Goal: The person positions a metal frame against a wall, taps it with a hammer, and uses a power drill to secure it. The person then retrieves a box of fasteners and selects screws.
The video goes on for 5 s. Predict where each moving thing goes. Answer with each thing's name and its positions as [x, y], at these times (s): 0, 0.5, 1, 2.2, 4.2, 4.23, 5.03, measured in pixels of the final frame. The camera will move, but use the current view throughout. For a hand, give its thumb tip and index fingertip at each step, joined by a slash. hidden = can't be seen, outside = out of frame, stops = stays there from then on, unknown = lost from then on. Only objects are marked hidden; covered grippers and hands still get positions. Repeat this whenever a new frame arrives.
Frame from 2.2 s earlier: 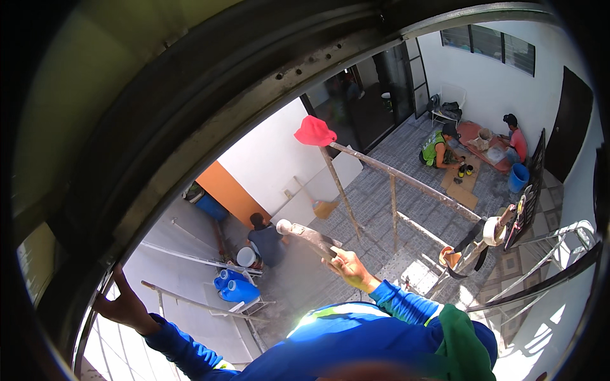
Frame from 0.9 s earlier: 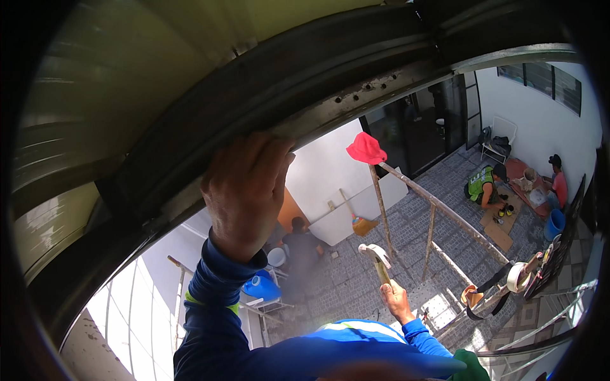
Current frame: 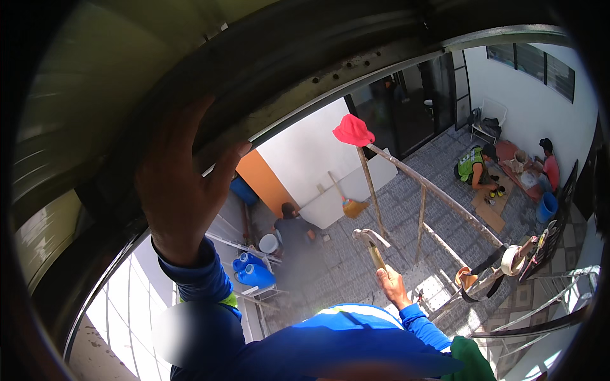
claw hammer with wooden handle: [375, 251] [377, 253] [376, 248] [428, 153] [398, 323] [399, 323] [401, 302]
left hand: [243, 148]/[212, 101] [233, 161]/[225, 157] [242, 151]/[233, 150] [374, 67]/[373, 56] [304, 332]/[294, 326] [305, 334]/[294, 326] [292, 363]/[282, 349]
right hand: [379, 269]/[380, 277] [380, 271]/[380, 279] [379, 267]/[378, 275] [426, 182]/[403, 183] [393, 326]/[393, 326] [393, 328]/[393, 329] [402, 306]/[402, 307]

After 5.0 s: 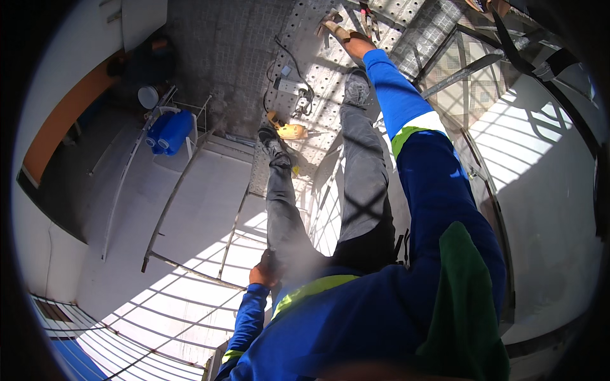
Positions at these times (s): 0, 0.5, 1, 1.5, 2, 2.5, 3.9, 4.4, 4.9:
claw hammer with wooden handle: [336, 30] [353, 33] [353, 33] [353, 33] [353, 33] [353, 33] hidden hidden hidden
yellow corded power drill: [290, 130] [290, 130] [290, 130] [299, 132] [297, 148] [264, 162] hidden hidden hidden
left hand: [288, 269]/[265, 251] [283, 261]/[266, 244] [266, 186]/[259, 173] [285, 114]/[284, 113] [286, 158]/[285, 151] [243, 205]/[240, 204] unknown
right hand: [345, 41]/[346, 38] [354, 124]/[358, 114] [334, 203]/[341, 178] [332, 209]/[345, 189] [339, 205]/[346, 186] [296, 214]/[309, 184] unknown

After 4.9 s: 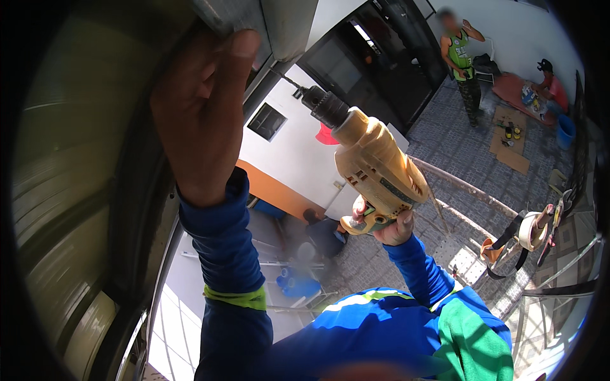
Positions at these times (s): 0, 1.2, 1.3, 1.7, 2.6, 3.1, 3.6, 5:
yellow corded power drill: [376, 164] [378, 163] [379, 164] [376, 164] [375, 169] [373, 172] [374, 168] [369, 176]
left hand: [261, 54]/[238, 34] [215, 27]/[215, 40] [215, 26]/[219, 41] [202, 22]/[226, 37] [187, 19]/[204, 32] outside/[214, 21] [156, 32]/[195, 25] outside/[211, 31]
right hand: [410, 219]/[373, 180] [408, 217]/[375, 178] [409, 220]/[378, 179] [404, 223]/[374, 181] [400, 226]/[372, 182] [401, 229]/[372, 186] [410, 226]/[369, 183] [379, 243]/[367, 195]

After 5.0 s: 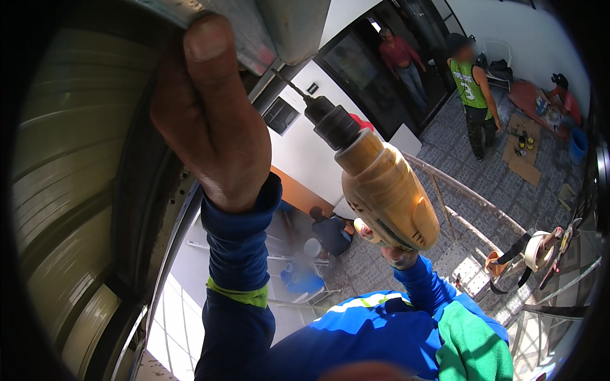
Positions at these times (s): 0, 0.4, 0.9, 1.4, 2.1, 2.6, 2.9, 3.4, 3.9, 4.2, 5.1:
yellow corded power drill: [383, 189] [386, 187] [385, 185] [386, 186] [385, 187] [384, 186] [385, 185] [384, 187] [386, 186] [386, 187] [377, 164]
left hand: [193, 1]/[218, 32] [165, 31]/[208, 36] [184, 12]/[208, 31] [182, 23]/[214, 21] [187, 6]/[205, 19] [158, 58]/[211, 54] [142, 57]/[210, 49] [162, 41]/[213, 44] [177, 25]/[206, 32] [121, 30]/[196, 9] [173, 29]/[217, 25]
right hand: [387, 259]/[379, 208] [393, 258]/[379, 204] [393, 257]/[385, 203] [396, 259]/[386, 203] [398, 261]/[385, 202] [392, 259]/[384, 202] [395, 256]/[387, 201] [388, 260]/[378, 202] [393, 258]/[382, 200] [391, 258]/[380, 200] [409, 238]/[370, 186]

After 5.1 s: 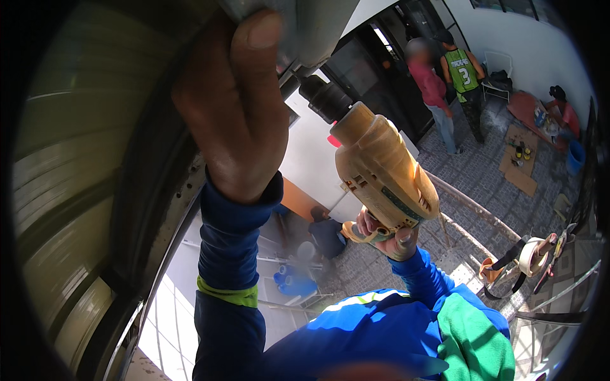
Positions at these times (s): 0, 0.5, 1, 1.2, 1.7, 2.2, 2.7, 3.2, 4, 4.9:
yellow corded power drill: [381, 167] [412, 189] [407, 262] [414, 283] [427, 294] [402, 276] [429, 277] [461, 272] [464, 280] [456, 278]
left hand: [222, 14]/[247, 20] [224, 46]/[219, 36] [302, 313]/[386, 286] [370, 277]/[411, 293] [332, 243]/[353, 249] [398, 280]/[400, 287] [422, 309]/[416, 302] [437, 347]/[443, 338] [437, 338]/[442, 333] [425, 345]/[428, 340]
right hand: [411, 238]/[373, 188] [441, 241]/[400, 197] [416, 281]/[400, 273] [414, 295]/[404, 292] [426, 310]/[421, 311] [406, 294]/[395, 296] [431, 293]/[432, 297] [463, 282]/[465, 285] [464, 294]/[469, 294] [435, 331]/[441, 332]

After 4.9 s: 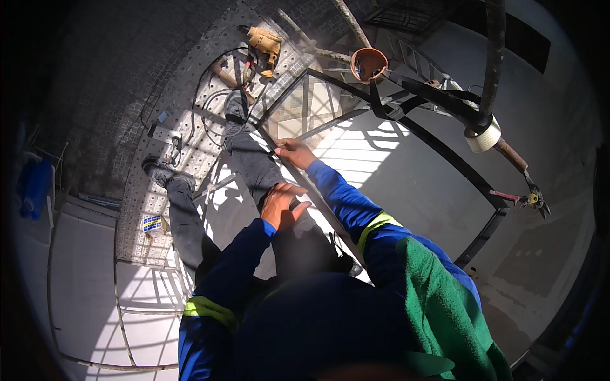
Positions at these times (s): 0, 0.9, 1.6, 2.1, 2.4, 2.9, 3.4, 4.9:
left hand: [308, 205]/[302, 193] [220, 236]/[220, 235] [218, 239]/[217, 236] [194, 243]/[198, 239] [170, 254]/[175, 254] [175, 262]/[176, 256] [206, 297]/[205, 292] [206, 278]/[190, 276]
right hand: [277, 151]/[278, 145] [265, 223]/[263, 193] [258, 221]/[251, 202] [245, 235]/[240, 216] [222, 260]/[216, 243] [221, 272]/[219, 252] [230, 264]/[224, 245] [246, 248]/[245, 231]

